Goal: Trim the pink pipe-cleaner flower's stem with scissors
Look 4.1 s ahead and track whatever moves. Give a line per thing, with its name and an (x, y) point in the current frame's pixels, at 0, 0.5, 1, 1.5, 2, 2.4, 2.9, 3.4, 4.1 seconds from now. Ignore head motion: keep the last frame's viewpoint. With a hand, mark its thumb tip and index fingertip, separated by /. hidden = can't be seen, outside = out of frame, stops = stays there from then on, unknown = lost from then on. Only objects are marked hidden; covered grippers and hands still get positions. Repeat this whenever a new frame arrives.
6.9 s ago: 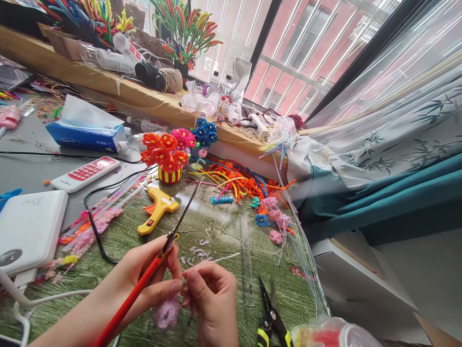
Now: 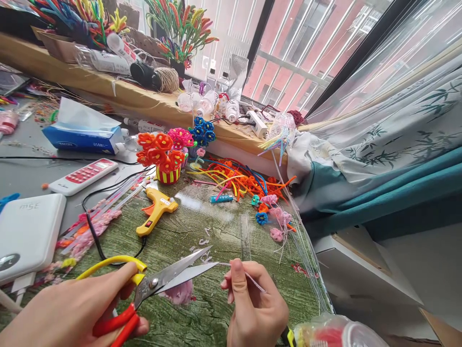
red and yellow handled scissors: hidden hidden (152, 292) (152, 292) (154, 291) (155, 293) (155, 294) (145, 268) (157, 280)
pink pipe-cleaner flower with stem: (180, 291) (182, 294) (185, 300) (187, 297) (189, 294) (192, 294) (197, 291) (189, 281) (184, 279)
right hand: (235, 259)/(229, 277) (236, 259)/(231, 279) (239, 260)/(228, 282) (240, 259)/(232, 274) (240, 258)/(232, 270) (243, 258)/(234, 269) (243, 257)/(234, 270) (232, 252)/(227, 262) (227, 249)/(219, 258)

